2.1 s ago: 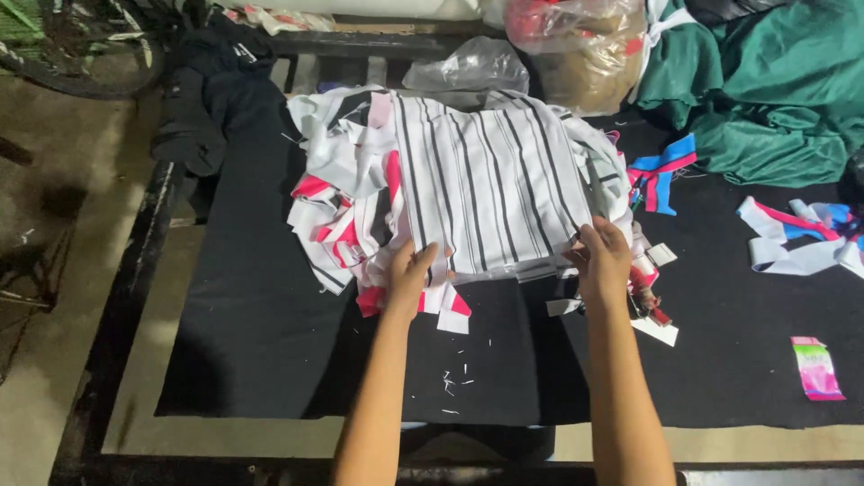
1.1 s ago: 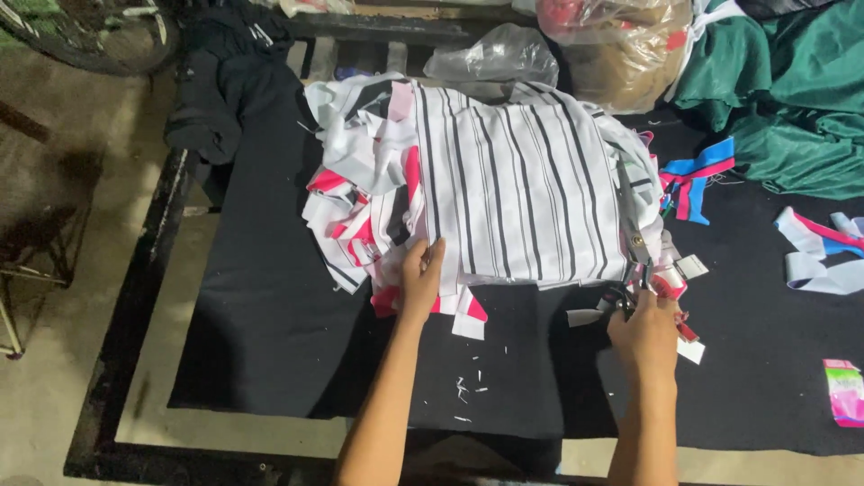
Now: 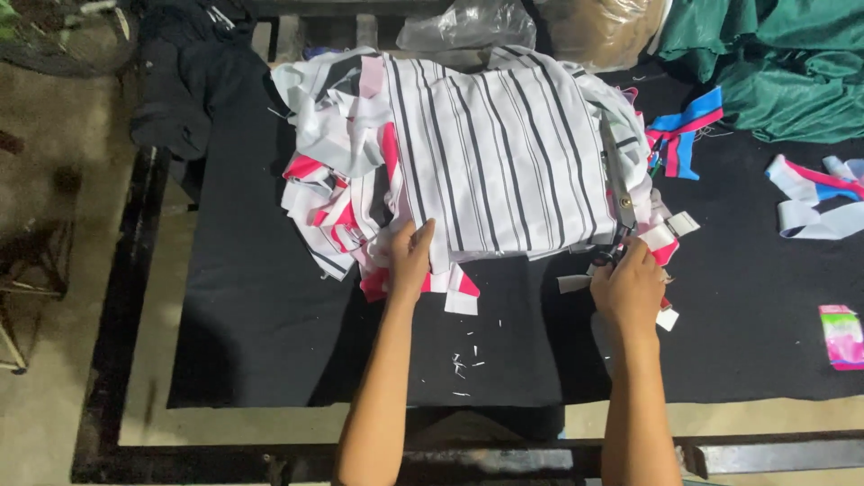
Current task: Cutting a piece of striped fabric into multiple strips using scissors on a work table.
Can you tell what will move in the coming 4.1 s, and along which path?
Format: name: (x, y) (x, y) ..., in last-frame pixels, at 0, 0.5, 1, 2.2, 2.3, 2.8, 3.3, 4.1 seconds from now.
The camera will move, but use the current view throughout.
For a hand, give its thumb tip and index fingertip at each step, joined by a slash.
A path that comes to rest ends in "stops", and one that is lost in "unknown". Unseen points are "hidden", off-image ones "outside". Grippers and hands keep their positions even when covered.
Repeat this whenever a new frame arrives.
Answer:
large scissors with cloth-wrapped handles: (625, 213) (624, 209) (615, 243) (602, 212) (619, 207) (674, 208) (772, 219) (737, 218)
white fabric strip: hidden hidden hidden hidden hidden (537, 297) (578, 290) (642, 148)
left hand: (428, 226)/(428, 226) (434, 224)/(434, 224) (437, 214)/(434, 210) (431, 211)/(426, 208) (430, 210)/(425, 206) (428, 217)/(393, 198) (545, 299)/(547, 293) (452, 225)/(440, 203)
right hand: (609, 269)/(629, 241) (611, 262)/(643, 226) (612, 256)/(614, 238) (607, 285)/(602, 226) (590, 277)/(622, 208) (598, 298)/(692, 206) (685, 281)/(767, 227) (617, 256)/(658, 226)

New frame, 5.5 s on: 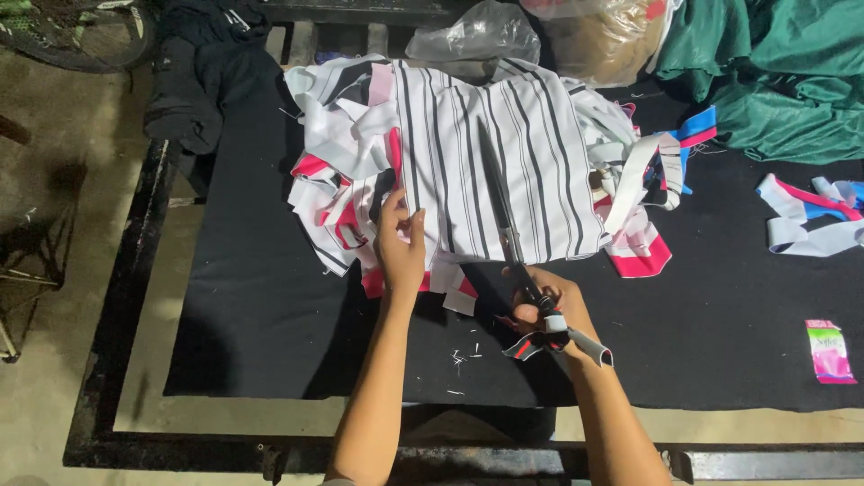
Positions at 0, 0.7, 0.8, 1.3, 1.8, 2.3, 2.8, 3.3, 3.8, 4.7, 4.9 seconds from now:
large scissors with cloth-wrapped handles: (510, 246) (527, 241) (518, 242) (490, 253) (487, 293) (464, 332) (451, 276) stops
left hand: (418, 213)/(404, 194) (437, 221)/(422, 213) (437, 221)/(426, 217) (426, 214)/(428, 212) (419, 209)/(423, 202) (415, 209)/(424, 213) (422, 215)/(421, 211) (420, 207)/(414, 201) (426, 209)/(424, 209) (422, 213)/(417, 206) (422, 211)/(416, 202)
right hand: (507, 307)/(508, 294) (557, 282)/(510, 273) (559, 282)/(507, 272) (512, 296)/(468, 284) (515, 346)/(473, 340) (481, 382)/(457, 378) (452, 321)/(439, 319) (443, 319)/(434, 309) (447, 323)/(438, 311) (445, 315)/(438, 305) (445, 316)/(437, 306)

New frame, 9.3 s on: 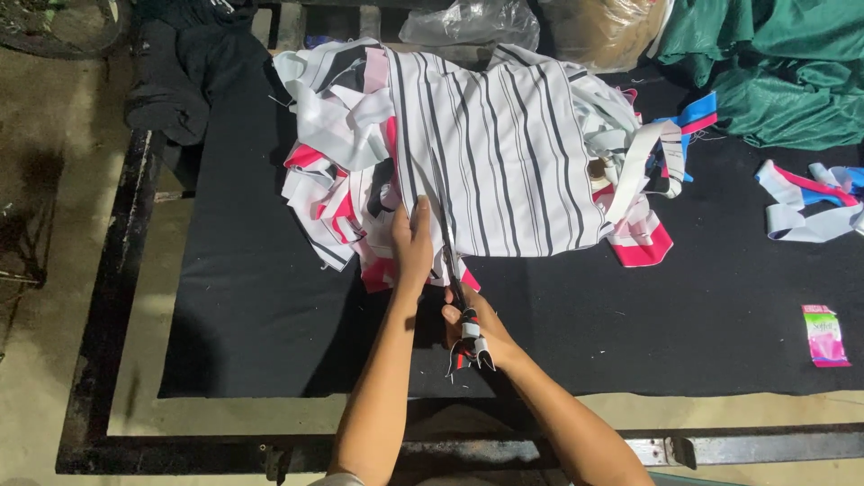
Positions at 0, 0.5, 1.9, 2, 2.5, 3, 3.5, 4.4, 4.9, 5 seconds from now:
left hand: (421, 204)/(419, 194) (421, 206)/(419, 196) (423, 203)/(419, 191) (422, 203)/(419, 191) (422, 204)/(418, 191) (422, 204)/(419, 191) (421, 206)/(417, 197) (427, 205)/(431, 212) stops
right hand: (439, 309)/(441, 307) (438, 309)/(440, 307) (439, 294)/(437, 293) (438, 294)/(437, 294) (436, 294)/(438, 296) (436, 295)/(438, 298) (438, 287)/(434, 288) stops

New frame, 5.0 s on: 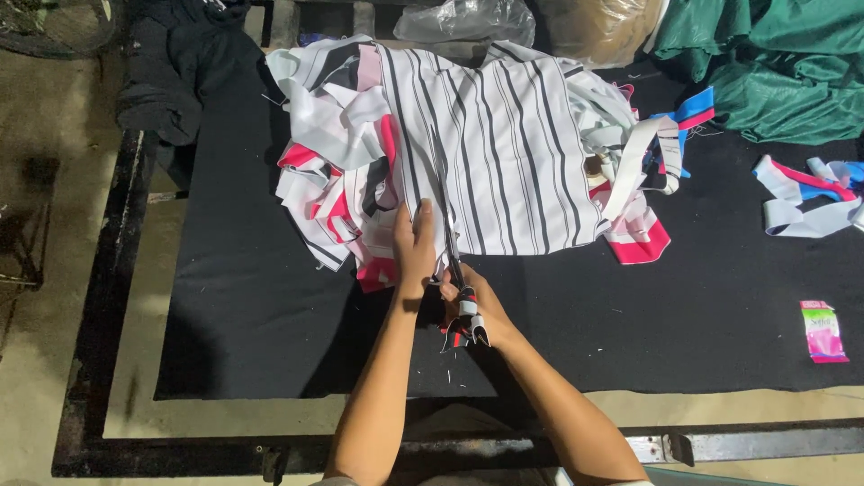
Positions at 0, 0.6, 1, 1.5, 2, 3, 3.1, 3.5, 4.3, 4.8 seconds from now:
black-and-white striped fabric: (487, 155) (488, 156) (487, 154) (482, 157) (487, 160) (479, 159) (474, 157) (478, 172) (489, 233) (520, 28)
large scissors with cloth-wrapped handles: (451, 248) (451, 250) (462, 260) (581, 243) (612, 205) stops
left hand: (426, 207)/(430, 213) (427, 208)/(429, 205) (414, 204)/(412, 196) (415, 199)/(409, 193) (458, 228)/(424, 205) (422, 206)/(413, 190) (418, 205)/(412, 185) (432, 211)/(421, 193) (475, 272)/(464, 273) (454, 91)/(460, 88)
right hand: (434, 284)/(436, 291) (431, 285)/(435, 293) (460, 315)/(461, 300) (564, 290)/(581, 267) (607, 267)/(629, 223) (574, 233)/(582, 226) (577, 235)/(585, 225) (548, 242)/(555, 234) (581, 235)/(570, 259) (649, 94)/(640, 93)

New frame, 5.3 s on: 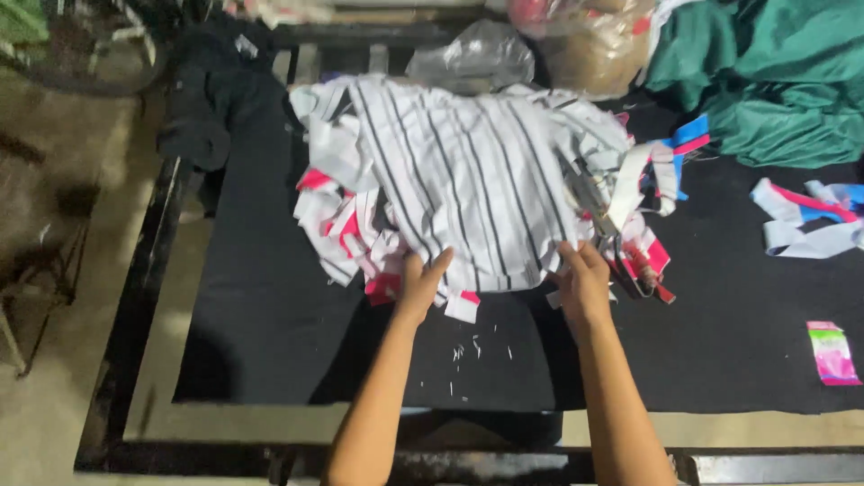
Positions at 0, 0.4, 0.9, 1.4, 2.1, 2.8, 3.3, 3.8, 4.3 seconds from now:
black-and-white striped fabric: (473, 186) (478, 183) (477, 185) (471, 185) (472, 238) (515, 137) (485, 192) stops
left hand: (453, 249)/(436, 248) (421, 242)/(411, 246) (421, 238)/(403, 243) (417, 231)/(395, 242) (443, 313)/(440, 301) (456, 161)/(442, 166) (425, 237)/(423, 250) (426, 230)/(431, 248) (442, 238)/(432, 242)
right hand: (560, 242)/(561, 249) (575, 246)/(587, 243) (578, 263)/(601, 239) (579, 289)/(578, 263) (545, 319)/(524, 300) (630, 182)/(621, 166) (569, 266)/(569, 250) (604, 263)/(616, 254) (594, 283)/(610, 266)

